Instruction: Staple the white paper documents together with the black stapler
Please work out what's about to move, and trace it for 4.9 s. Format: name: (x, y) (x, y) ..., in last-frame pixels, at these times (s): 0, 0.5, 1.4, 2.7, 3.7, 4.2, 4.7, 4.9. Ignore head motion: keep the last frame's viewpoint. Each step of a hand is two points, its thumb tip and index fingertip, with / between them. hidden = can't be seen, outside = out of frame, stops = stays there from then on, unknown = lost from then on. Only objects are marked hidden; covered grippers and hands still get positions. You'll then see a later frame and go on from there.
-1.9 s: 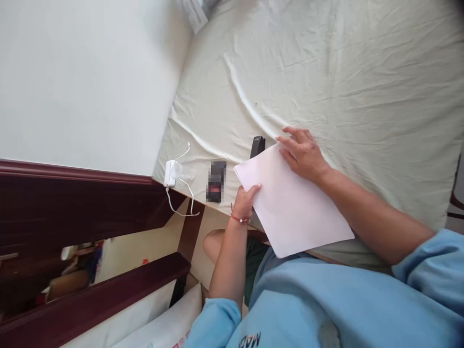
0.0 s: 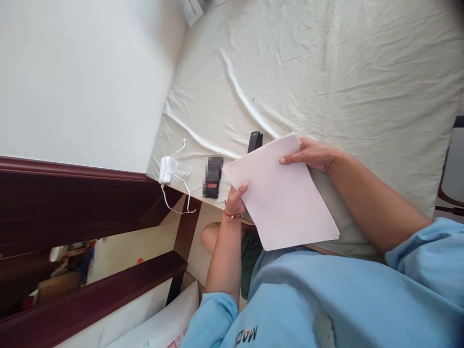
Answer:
stack of white papers: (280, 194) (288, 194) (290, 199) (289, 201) (290, 207) stops
left hand: (246, 182)/(244, 170) (245, 172)/(239, 161) (228, 178)/(237, 173) (224, 177)/(234, 175) (249, 179)/(243, 183) (252, 170)/(247, 174) (255, 168)/(252, 172) (255, 169)/(253, 171)
right hand: (280, 164)/(274, 157) (278, 157)/(278, 153) (275, 161)/(278, 159) (274, 158)/(279, 162) (286, 144)/(281, 147) (286, 146)/(287, 150) (302, 149)/(297, 151) (282, 146)/(272, 143)

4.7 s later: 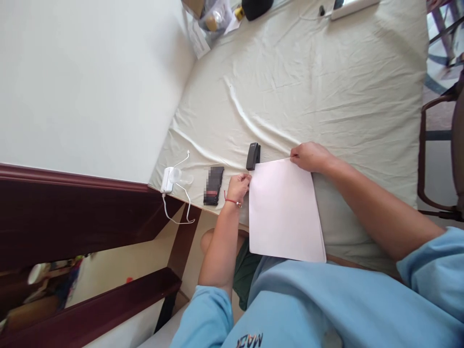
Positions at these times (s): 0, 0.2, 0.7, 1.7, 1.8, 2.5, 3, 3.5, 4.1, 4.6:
stack of white papers: (285, 210) (284, 211) (284, 212) (280, 204) (282, 195) (286, 192) (286, 193) (283, 192) (289, 190) (317, 199)
left hand: (254, 175)/(251, 179) (254, 176)/(252, 178) (254, 176)/(252, 180) (239, 180)/(241, 184) unknown
right hand: (296, 158)/(291, 160) (277, 155)/(268, 152) (262, 165)/(248, 166) (284, 173)/(288, 175) (287, 166)/(291, 170) (295, 162)/(302, 167) (296, 163)/(305, 166) (296, 162)/(305, 167) (301, 158)/(309, 165) (338, 166)/(346, 176)

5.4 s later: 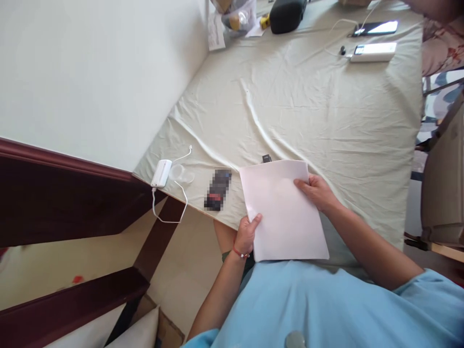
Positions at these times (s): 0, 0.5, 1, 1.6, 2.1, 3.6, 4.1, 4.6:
stack of white papers: (283, 212) (286, 202) (297, 194) (290, 202) (289, 200) (286, 200) (307, 193) (304, 191)
left hand: (259, 212)/(266, 212) (255, 203)/(260, 202) (255, 205)/(258, 202) (253, 204)/(243, 195) (248, 203)/(254, 202) (253, 206)/(255, 204) (253, 205)/(255, 201) (253, 207)/(248, 196)
right hand: (292, 180)/(292, 182) (309, 191)/(313, 198) (328, 180)/(328, 182) (314, 189)/(317, 194) (310, 187)/(311, 189) (308, 188)/(310, 182) (344, 178)/(346, 172) (334, 176)/(335, 171)

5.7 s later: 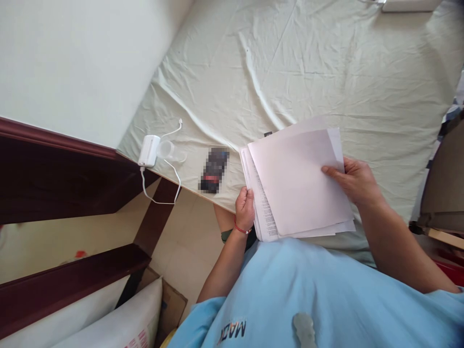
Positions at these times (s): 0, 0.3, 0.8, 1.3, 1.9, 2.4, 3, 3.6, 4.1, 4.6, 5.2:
stack of white papers: (297, 182) (296, 182) (298, 180) (296, 178) (290, 184) (293, 181) (291, 182) (284, 185) (285, 187) (291, 194) (301, 199)
right hand: (322, 168)/(320, 167) (318, 169)/(317, 167) (326, 166)/(327, 164) (322, 170)/(321, 165) (314, 172)/(309, 170) (324, 163)/(324, 166) (320, 166)/(321, 172) (310, 172)/(311, 180) (310, 178)/(317, 163) unknown

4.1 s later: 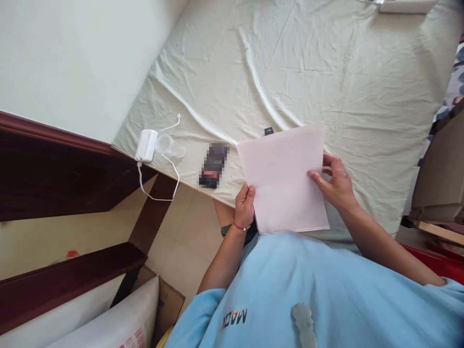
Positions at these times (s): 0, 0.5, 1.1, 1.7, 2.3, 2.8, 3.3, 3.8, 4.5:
stack of white papers: (285, 181) (292, 188) (301, 192) (299, 194) (299, 195) (303, 195) (305, 193) stops
left hand: (253, 187)/(256, 183) (263, 183)/(268, 180) (272, 189)/(276, 187) (269, 192)/(271, 192) (268, 185)/(270, 179) (272, 181)/(270, 174) (280, 182)/(280, 177) (285, 184)/(285, 183) (282, 187)/(284, 189)

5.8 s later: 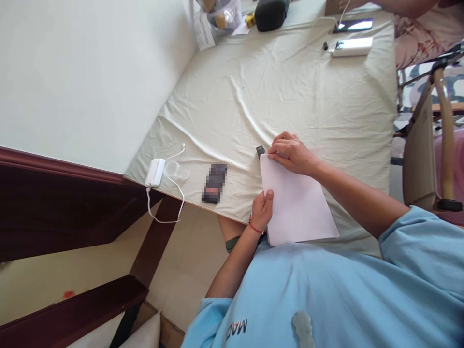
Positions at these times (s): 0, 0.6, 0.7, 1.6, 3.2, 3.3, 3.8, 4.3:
stack of white papers: (297, 199) (299, 198) (299, 198) (298, 201) (298, 202) (296, 202) (288, 212) (294, 218)
left hand: (272, 190)/(276, 192) (271, 190)/(275, 198) (271, 190)/(275, 199) (276, 198)/(280, 199) (265, 190)/(269, 189) (262, 192)/(267, 191) (245, 187)/(248, 187) (262, 191)/(262, 195)
right hand: (270, 154)/(268, 158) (269, 153)/(262, 155) (268, 154)/(262, 155) (271, 157)/(269, 162) (289, 154)/(289, 150) (290, 160)/(292, 158) (292, 174)/(294, 175) unknown

